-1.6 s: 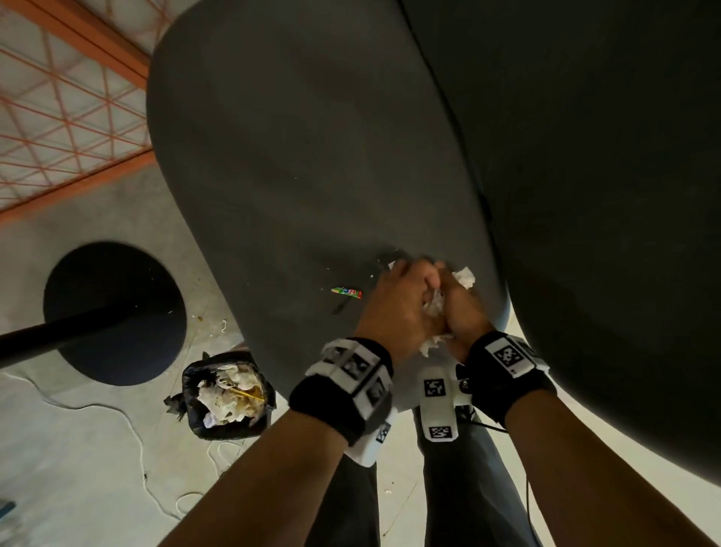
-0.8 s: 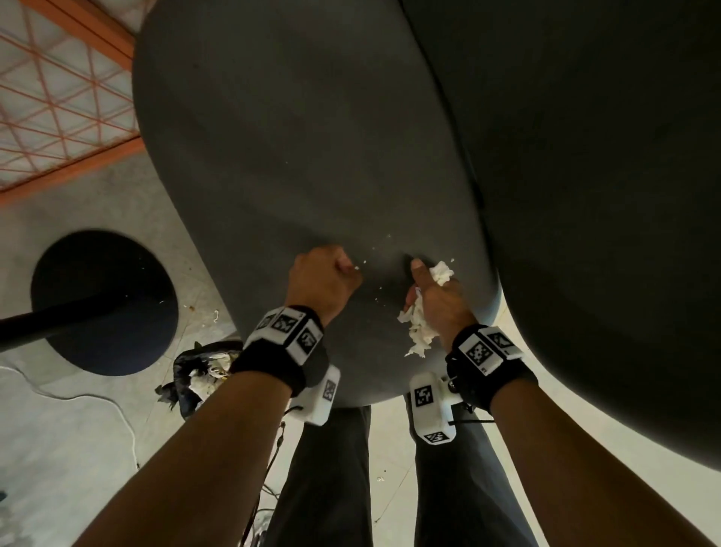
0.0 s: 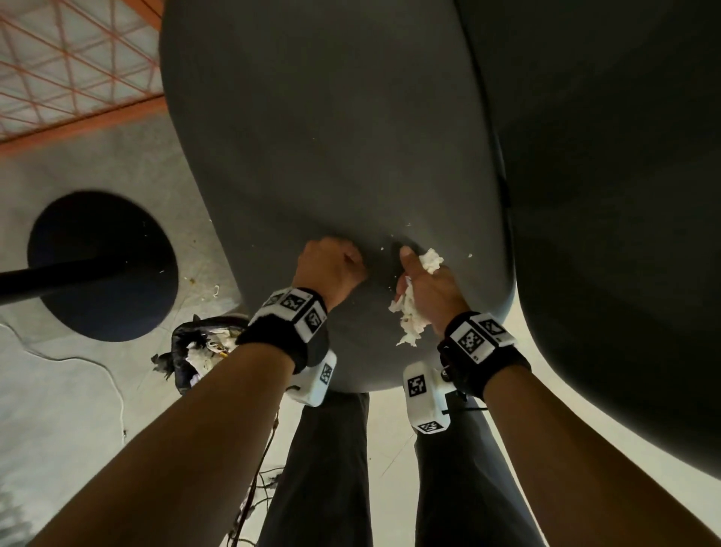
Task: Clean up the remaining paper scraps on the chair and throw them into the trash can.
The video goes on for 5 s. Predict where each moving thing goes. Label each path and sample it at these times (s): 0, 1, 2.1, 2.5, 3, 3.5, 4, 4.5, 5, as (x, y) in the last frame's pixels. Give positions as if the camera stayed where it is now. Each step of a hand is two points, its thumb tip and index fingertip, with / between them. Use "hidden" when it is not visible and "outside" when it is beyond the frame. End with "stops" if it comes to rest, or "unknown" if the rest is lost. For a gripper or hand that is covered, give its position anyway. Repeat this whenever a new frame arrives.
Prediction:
crumpled white paper scraps: (416, 298) (435, 300) (465, 325) (478, 343) (445, 333) (327, 343) (262, 348) (221, 351) (221, 351)
left hand: (366, 270)/(362, 267) (383, 257)/(387, 248) (450, 280)/(450, 279) (482, 335)/(488, 339) (321, 413)/(329, 403) unknown
right hand: (405, 248)/(404, 287) (429, 251)/(423, 283) (469, 274)/(452, 302) (482, 289)/(460, 298) (425, 275)/(434, 321) unknown

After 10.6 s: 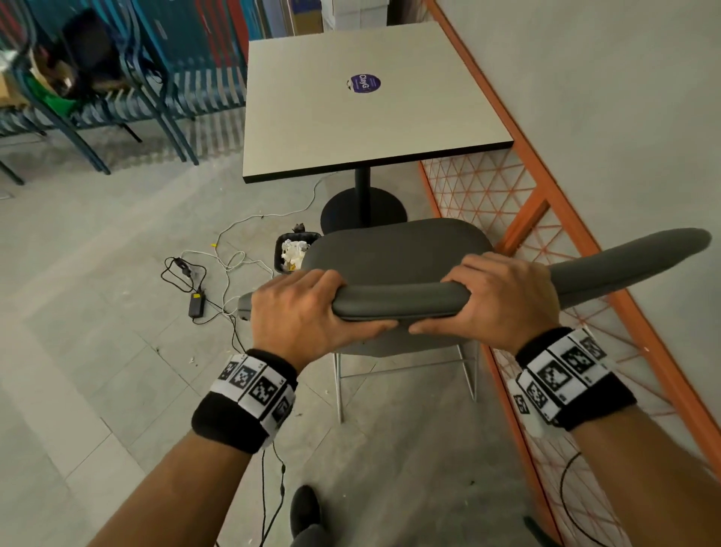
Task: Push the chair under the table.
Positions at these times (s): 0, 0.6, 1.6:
left hand: (391, 318)/(337, 302) (374, 205)/(329, 197) (358, 104)/(323, 110)
right hand: (411, 325)/(453, 298) (388, 211)/(426, 197) (371, 111)/(406, 106)

